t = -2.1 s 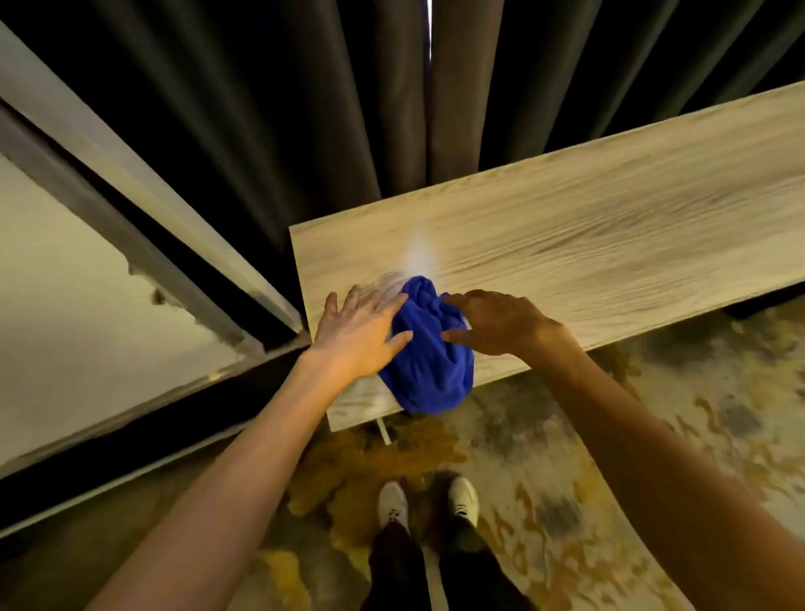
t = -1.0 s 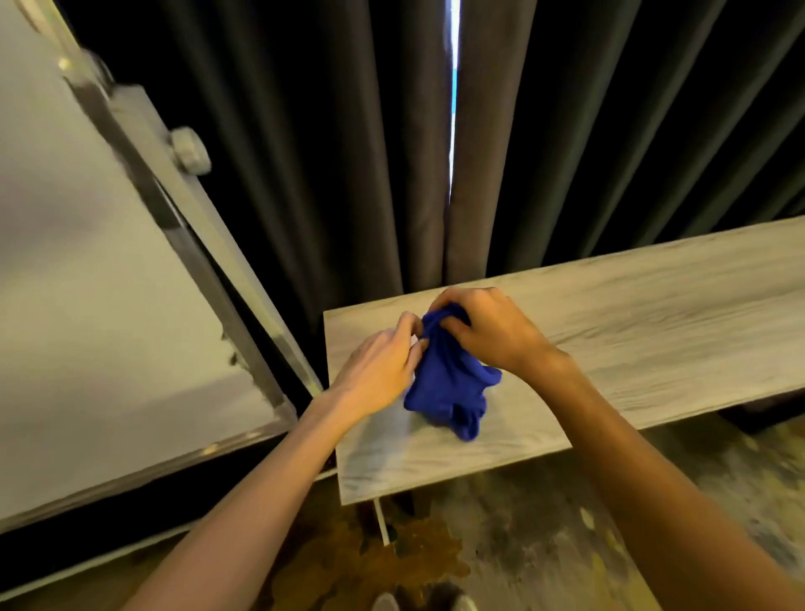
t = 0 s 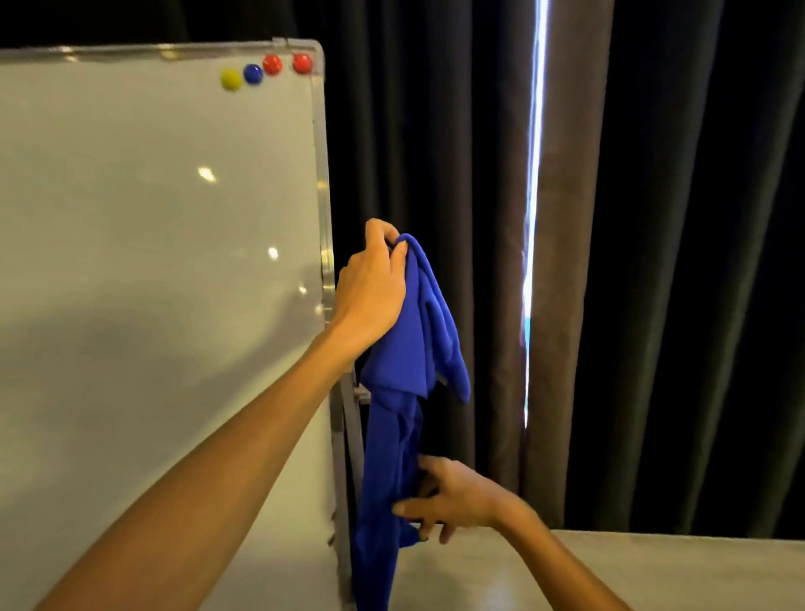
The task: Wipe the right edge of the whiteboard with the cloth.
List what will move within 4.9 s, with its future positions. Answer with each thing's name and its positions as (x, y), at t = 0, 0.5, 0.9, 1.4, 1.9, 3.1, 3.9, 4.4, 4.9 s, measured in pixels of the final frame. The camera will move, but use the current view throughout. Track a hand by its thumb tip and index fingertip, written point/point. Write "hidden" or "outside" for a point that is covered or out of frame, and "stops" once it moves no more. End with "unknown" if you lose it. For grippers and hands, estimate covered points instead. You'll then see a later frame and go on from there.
blue cloth: (398, 397) (331, 312) (320, 240) (317, 203) (309, 264) (297, 229) (305, 164) (299, 269) (323, 367)
left hand: (401, 239)/(399, 241) (311, 249)/(308, 243) (259, 233)/(265, 215) (271, 175)/(254, 132) (271, 174)/(254, 134) (269, 179)/(250, 138) (268, 181)/(249, 139) (280, 220)/(259, 177) (293, 294)/(282, 251)
right hand: (399, 510)/(399, 471) (352, 271)/(350, 247) (335, 218)/(361, 193) (340, 130)/(342, 137) (311, 234)/(336, 201) (303, 223)/(335, 183) (304, 134)/(329, 127) (308, 253)/(326, 260) (326, 351)/(340, 341)

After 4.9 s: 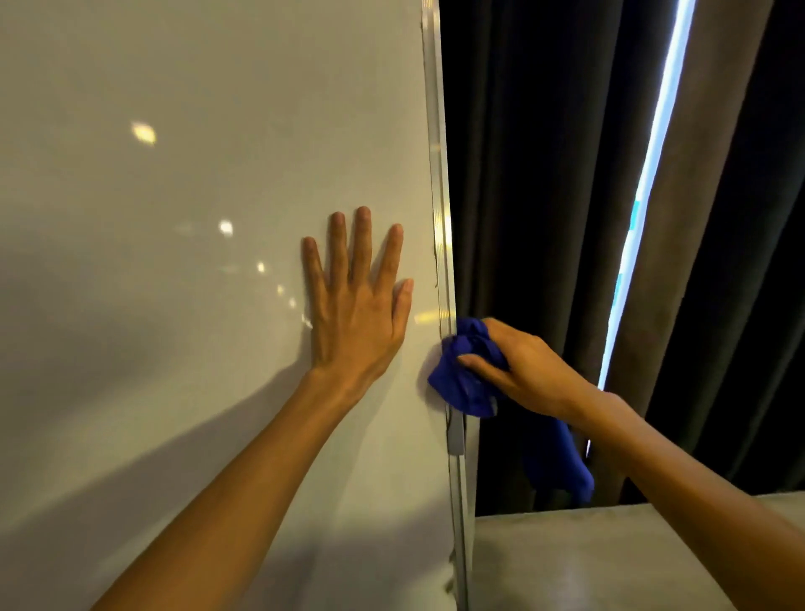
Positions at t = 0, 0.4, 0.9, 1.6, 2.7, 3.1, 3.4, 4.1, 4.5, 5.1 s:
blue cloth: (478, 380) (496, 443) (494, 442) (488, 562) (490, 565) (472, 498) (472, 547) (468, 496) (467, 576) (472, 545)
left hand: (409, 278)/(386, 217) (416, 348)/(390, 295) (422, 384)/(395, 331) (422, 415)/(398, 363) (420, 467)/(405, 409) (418, 471)/(404, 413) (419, 471)/(405, 412) (414, 470)/(402, 413) (417, 471)/(405, 415) (415, 476)/(401, 418)
right hand: (463, 355)/(459, 338) (499, 426)/(511, 400) (505, 425)/(513, 402) (481, 522)/(478, 525) (480, 548)/(479, 539) (466, 512)/(496, 483) (465, 560)/(481, 531) (455, 523)/(483, 479) (463, 586)/(482, 543) (464, 558)/(478, 517)

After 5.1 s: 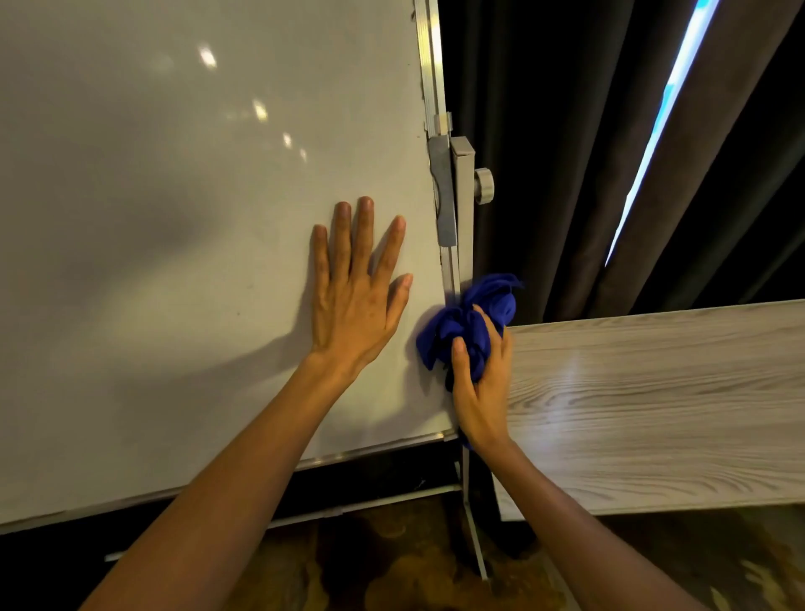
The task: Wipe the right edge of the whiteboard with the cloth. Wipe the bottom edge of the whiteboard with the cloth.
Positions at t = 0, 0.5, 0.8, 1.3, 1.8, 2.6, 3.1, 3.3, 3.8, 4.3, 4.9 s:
blue cloth: (468, 328) (481, 403) (465, 441) (373, 463) (413, 455) (295, 477) (210, 499) (195, 503) (289, 486) (260, 482) (130, 510)
left hand: (410, 269)/(392, 210) (394, 287)/(389, 229) (357, 321)/(366, 268) (278, 367)/(287, 323) (283, 367)/(291, 321) (231, 396)/(245, 352) (153, 423)/(168, 383) (135, 429)/(149, 390) (128, 433)/(141, 394) (123, 431)/(141, 393) outside/(1, 431)
right hand: (459, 338)/(475, 306) (482, 395)/(494, 380) (489, 434)/(495, 426) (382, 458)/(384, 448) (404, 419)/(422, 445) (306, 447)/(312, 455) (214, 462)/(236, 475) (198, 469)/(222, 482) (292, 450)/(311, 466) (251, 451)/(276, 461) (118, 494)/(155, 508)

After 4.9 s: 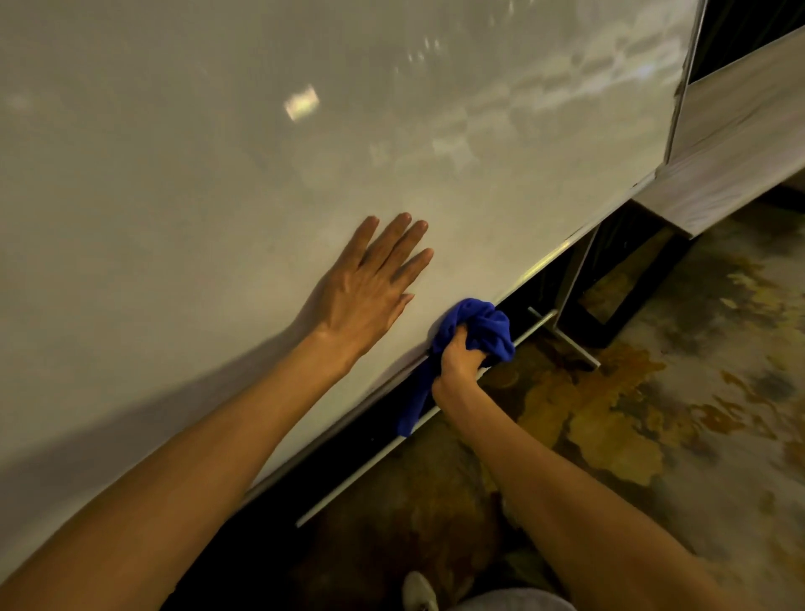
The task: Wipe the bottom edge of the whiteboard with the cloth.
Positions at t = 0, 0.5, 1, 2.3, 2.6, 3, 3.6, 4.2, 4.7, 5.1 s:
blue cloth: (465, 340) (399, 395) (431, 374) (232, 539) (238, 573) (185, 604) outside outside outside outside
left hand: (418, 292)/(436, 236) (330, 363)/(342, 307) (324, 366)/(338, 308) (100, 539)/(97, 490) (57, 573)/(52, 525) outside outside outside outside outside
right hand: (460, 324)/(477, 334) (391, 382)/(416, 387) (421, 342)/(443, 370) (209, 524)/(238, 516) (220, 555)/(251, 542) (183, 573)/(181, 566) outside outside outside outside/(168, 595)

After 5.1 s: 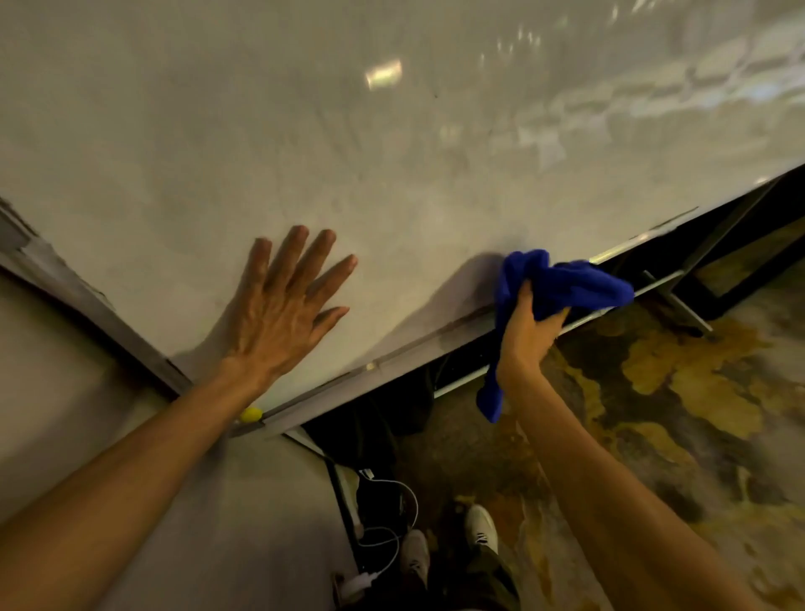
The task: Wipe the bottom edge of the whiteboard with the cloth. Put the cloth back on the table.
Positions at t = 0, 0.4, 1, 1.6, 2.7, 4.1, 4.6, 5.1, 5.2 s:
blue cloth: (543, 296) (432, 339) (342, 400) (415, 354) (349, 389) (506, 309) (701, 243) outside outside
left hand: (351, 305)/(348, 242) (347, 301)/(349, 242) (349, 304)/(348, 243) (350, 303)/(351, 243) (347, 304)/(347, 244) (396, 310)/(410, 261) (646, 210)/(646, 172) outside outside
right hand: (526, 283)/(557, 293) (392, 369)/(407, 330) (284, 429)/(292, 407) (399, 372)/(406, 359) (314, 413)/(325, 398) (503, 319)/(502, 303) (682, 225)/(695, 211) outside outside

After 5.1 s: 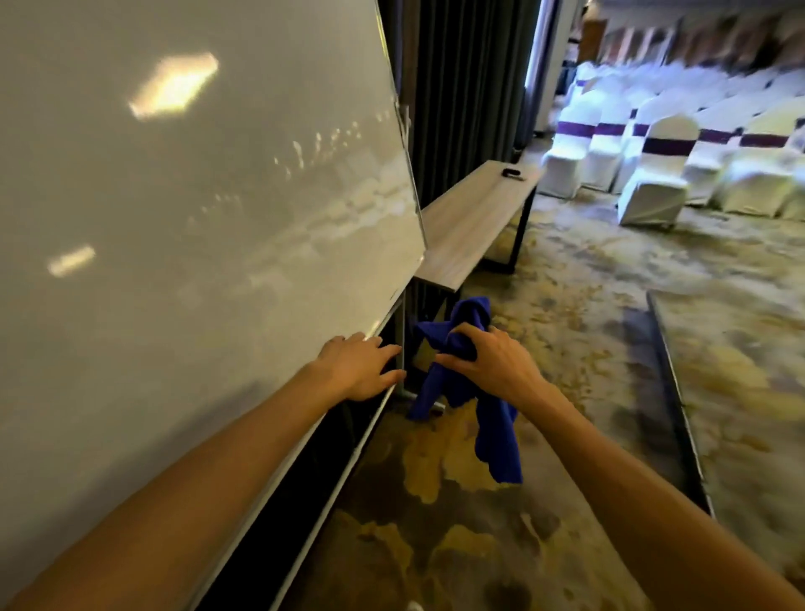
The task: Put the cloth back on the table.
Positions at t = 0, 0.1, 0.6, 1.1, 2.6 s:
blue cloth: (470, 375) (485, 356) (510, 276) (518, 223) (469, 236)
left hand: (407, 369)/(402, 339) (426, 343)/(423, 318) (466, 267)/(462, 256) (494, 224)/(484, 220) (458, 231)/(443, 236)
right hand: (436, 356)/(452, 334) (455, 335)/(468, 315) (490, 259)/(499, 247) (504, 215)/(506, 207) (458, 229)/(444, 227)

